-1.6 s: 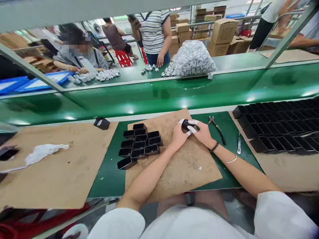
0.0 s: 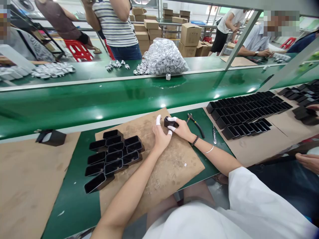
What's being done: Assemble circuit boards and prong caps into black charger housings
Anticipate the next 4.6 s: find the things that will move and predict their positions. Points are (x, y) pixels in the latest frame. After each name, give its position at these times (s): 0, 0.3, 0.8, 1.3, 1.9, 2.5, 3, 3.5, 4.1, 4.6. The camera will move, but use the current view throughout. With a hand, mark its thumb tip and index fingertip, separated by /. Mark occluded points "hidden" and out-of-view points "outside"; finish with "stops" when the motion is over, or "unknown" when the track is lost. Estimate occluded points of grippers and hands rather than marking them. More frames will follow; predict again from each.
left hand: (169, 131)/(160, 115) (174, 129)/(165, 117) (176, 131)/(170, 119) (174, 133)/(172, 120) (171, 130)/(166, 117) (166, 130)/(165, 118) (165, 131)/(168, 119) (165, 132)/(168, 119) (166, 132)/(169, 119) (172, 127)/(161, 116)
right hand: (168, 126)/(169, 119) (172, 119)/(176, 120) (177, 115)/(174, 120) (177, 118)/(175, 122) (173, 122)/(174, 123) (174, 125)/(171, 124) (174, 126)/(173, 128) (172, 127)/(173, 129) (174, 126)/(174, 129) (175, 121)/(171, 125)

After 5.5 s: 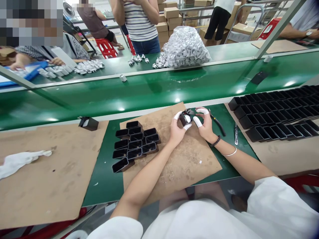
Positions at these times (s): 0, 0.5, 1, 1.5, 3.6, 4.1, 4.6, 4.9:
black charger housing with prong cap: (89, 123) (89, 123) (89, 123) (89, 123) (89, 123) (90, 117) (104, 114) (133, 109)
left hand: (191, 123)/(181, 112) (175, 112)/(187, 116) (172, 114)/(185, 116) (196, 127)/(182, 115) (187, 125)/(176, 104) (89, 110)/(82, 110) unknown
right hand: (194, 117)/(196, 112) (192, 117)/(190, 109) (191, 117)/(189, 110) (192, 117)/(189, 110) (185, 124)/(187, 108) (184, 123)/(186, 109) (184, 125)/(185, 109) (184, 126)/(184, 109)

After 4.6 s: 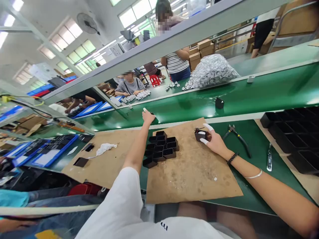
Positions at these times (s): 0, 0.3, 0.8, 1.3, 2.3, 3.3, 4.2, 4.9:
black charger housing with prong cap: (201, 135) (202, 136) (204, 136) (209, 130) (218, 120) (231, 105) (205, 108) (205, 108)
black charger housing with prong cap: (144, 124) (153, 121) (153, 121) (153, 121) (153, 121) (153, 121) (153, 121) hidden
right hand: (202, 139)/(203, 124) (202, 140)/(203, 124) (202, 141)/(203, 124) (208, 129)/(206, 125) (219, 118)/(227, 111) (228, 106)/(236, 97) (206, 140)/(203, 135) (200, 140)/(200, 138)

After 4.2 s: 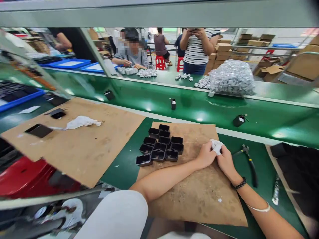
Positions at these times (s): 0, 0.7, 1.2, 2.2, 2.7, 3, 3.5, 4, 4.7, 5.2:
left hand: (218, 147)/(220, 147) (219, 147)/(214, 152) stops

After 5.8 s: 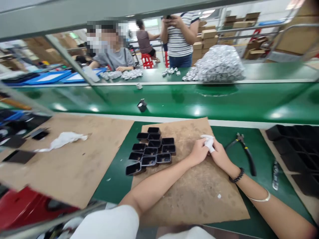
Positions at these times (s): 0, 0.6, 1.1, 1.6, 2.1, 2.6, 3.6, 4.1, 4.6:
left hand: (212, 141)/(209, 147) (214, 142)/(209, 148) (215, 142)/(208, 148) (212, 141)/(209, 142) (210, 143)/(210, 140) (208, 143)/(207, 138) (208, 143)/(210, 142) (210, 145)/(213, 143) (212, 147)/(214, 144)
right hand: (206, 145)/(201, 137) (205, 146)/(199, 140) (205, 146)/(199, 138) (205, 146)/(200, 140) (205, 145)/(200, 138) (202, 144)/(198, 139) (220, 131)/(216, 120) unknown

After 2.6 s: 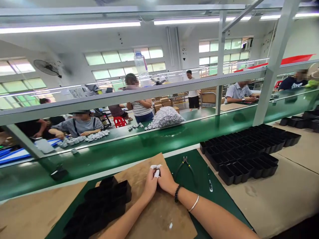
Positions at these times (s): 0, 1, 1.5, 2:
clear plastic water bottle: (142, 68) (142, 68) (141, 67) (142, 38)
left hand: (159, 173)/(159, 169) (158, 171)/(163, 171) stops
right hand: (158, 177)/(154, 173) (158, 157)/(153, 149) (129, 60)/(134, 58) (132, 30)/(135, 31)

